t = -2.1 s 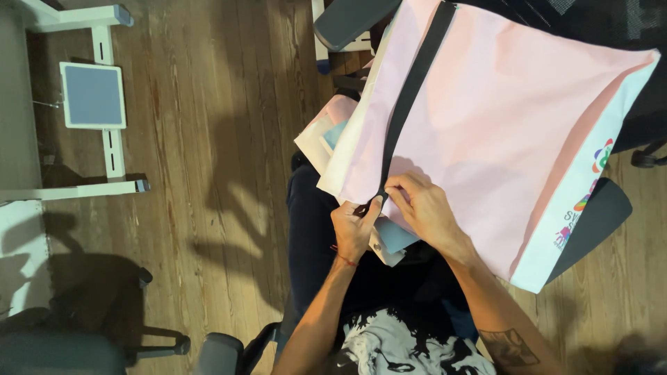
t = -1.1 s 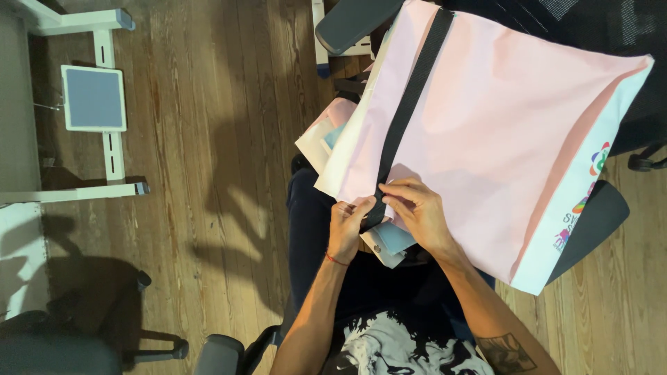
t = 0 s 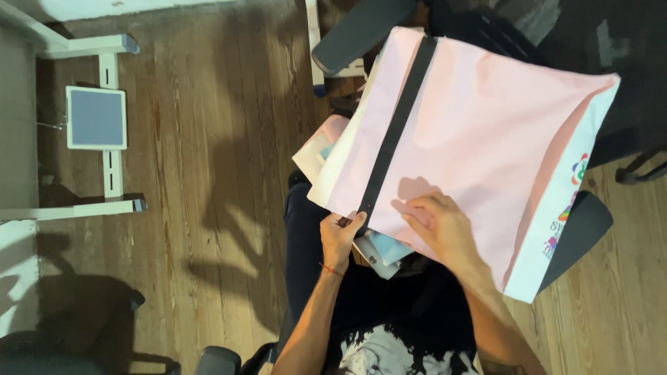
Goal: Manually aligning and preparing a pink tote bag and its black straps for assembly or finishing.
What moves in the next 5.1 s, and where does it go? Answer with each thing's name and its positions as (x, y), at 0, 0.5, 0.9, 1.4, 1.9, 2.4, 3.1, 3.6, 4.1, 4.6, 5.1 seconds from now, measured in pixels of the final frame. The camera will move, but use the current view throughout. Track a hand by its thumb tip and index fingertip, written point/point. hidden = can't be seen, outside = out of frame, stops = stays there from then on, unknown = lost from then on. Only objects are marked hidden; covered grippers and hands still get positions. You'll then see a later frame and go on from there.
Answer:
pink tote bag: (467, 158) (457, 170) (450, 161) (448, 162) (436, 169) (432, 175) (442, 165) (533, 166) stops
long black webbing strap: (397, 127) (392, 143) (402, 136) (393, 134) (388, 138) (384, 144) (392, 132) (401, 144) (445, 142) (438, 139) (435, 148)
left hand: (363, 214)/(362, 212) (349, 206)/(357, 211) (359, 219)/(354, 210) (355, 223)/(352, 219) (344, 214)/(345, 210) (351, 217)/(344, 212) (336, 224)/(334, 216) (323, 216)/(299, 202) (390, 236)/(390, 231) (374, 221)/(384, 209) (362, 197)/(373, 189)
right hand: (406, 217)/(411, 204) (416, 54)/(434, 49) (429, 45)/(432, 56) (431, 50)/(432, 50) (401, 74)/(420, 33) (376, 128)/(406, 65) (508, 118)/(529, 76) (370, 292)/(364, 262) (383, 269)/(401, 244) (358, 310)/(352, 310) outside

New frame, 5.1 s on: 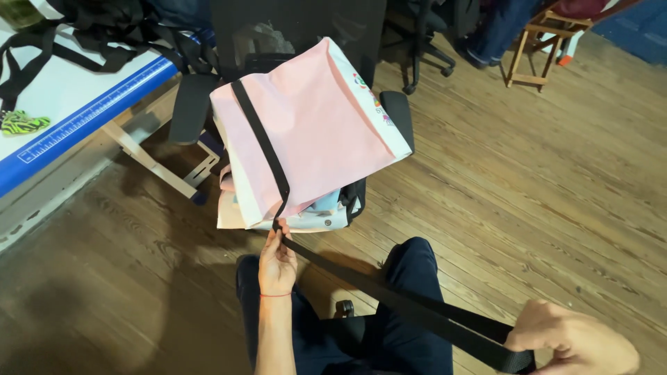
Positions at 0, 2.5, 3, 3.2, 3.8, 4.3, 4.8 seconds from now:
long black webbing strap: (271, 156) (304, 170) (279, 176) (256, 183) (303, 169) (297, 158) (300, 173)
left hand: (276, 234)/(278, 222) (209, 234)/(210, 228) (165, 350)/(186, 327) (388, 324)/(380, 308) (336, 218)/(309, 205) (307, 225)/(310, 222) (316, 234)/(309, 229)

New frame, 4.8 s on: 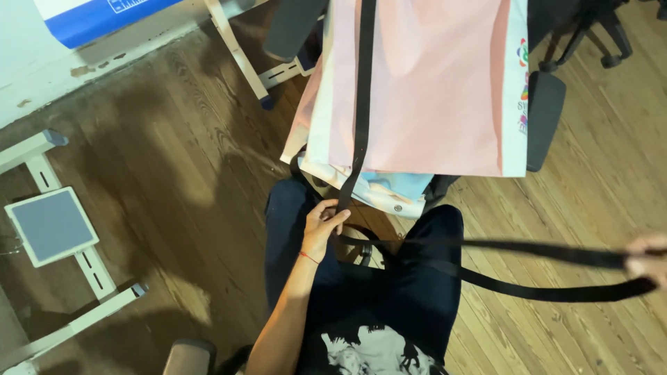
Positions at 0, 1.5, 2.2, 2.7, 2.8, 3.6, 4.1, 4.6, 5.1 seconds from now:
long black webbing strap: (362, 141) (359, 141) (356, 141) (358, 137) (360, 137) (360, 133) (363, 127) (364, 121) (361, 115)
left hand: (347, 214)/(343, 204) (373, 277)/(360, 263) (372, 301)/(367, 272) (371, 306)/(367, 287) (368, 301)/(362, 285) (367, 275)/(343, 240) (468, 209)/(466, 193) (474, 195)/(458, 180) (461, 181)/(456, 180)
right hand: (618, 263)/(616, 258) (478, 165)/(490, 154) (479, 159)/(480, 150) (478, 161)/(483, 153) (487, 162)/(494, 155) (482, 168)/(486, 160) (478, 167)/(480, 156) stops

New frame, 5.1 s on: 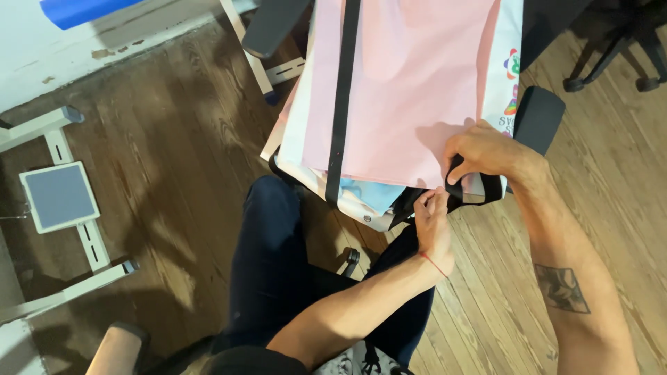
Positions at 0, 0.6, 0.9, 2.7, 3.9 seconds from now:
pink tote bag: (409, 92) (408, 91) (414, 88) (122, 153) (182, 217)
long black webbing strap: (340, 125) (346, 110) (351, 90) outside (119, 209)
left hand: (439, 193)/(437, 192) (443, 178)/(441, 177) (439, 178)/(438, 184) outside (148, 298)/(151, 290)
right hand: (452, 184)/(453, 173) (459, 157)/(454, 141) (484, 14)/outside unknown

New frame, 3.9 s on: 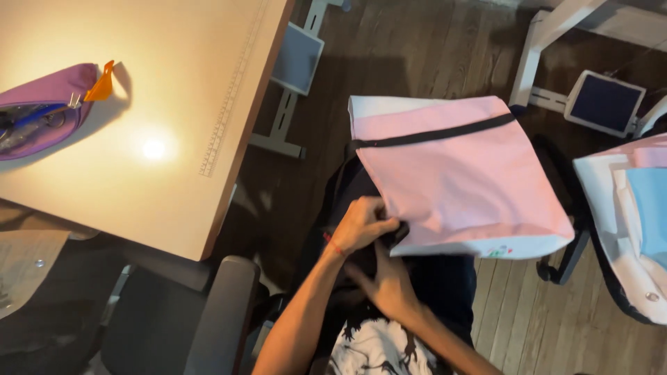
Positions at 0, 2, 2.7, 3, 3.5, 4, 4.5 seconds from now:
pink tote bag: (464, 177) (465, 84) (421, 194) (421, 189) (417, 192) (423, 197) (417, 191)
long black webbing strap: (436, 135) (498, 43) (406, 140) (408, 139) (406, 146) (417, 146) (421, 144)
left hand: (394, 219)/(391, 213) (481, 35)/(469, 38) (338, 233)/(336, 225) (339, 245)/(329, 240) (339, 246)/(330, 240) (327, 235)/(321, 233) (327, 232)/(320, 227)

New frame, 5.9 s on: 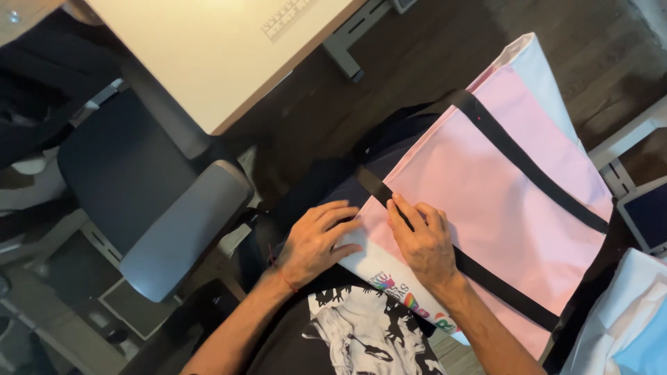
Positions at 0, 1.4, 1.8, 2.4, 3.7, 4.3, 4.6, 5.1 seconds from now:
long black webbing strap: (526, 167) (525, 155) (531, 156) (519, 159) (517, 151) (524, 159) (522, 152) (523, 158)
left hand: (359, 249)/(357, 232) (311, 238)/(380, 229) (406, 144)/(484, 107) (388, 118)/(470, 96) (338, 246)/(375, 217) (383, 203)/(381, 192) (378, 205)/(372, 193) (380, 197)/(370, 195)
right hand: (389, 222)/(390, 202) (400, 230)/(395, 205) (397, 233)/(390, 203) (390, 235)/(388, 205) (391, 228)/(384, 205) (398, 233)/(391, 212) stops

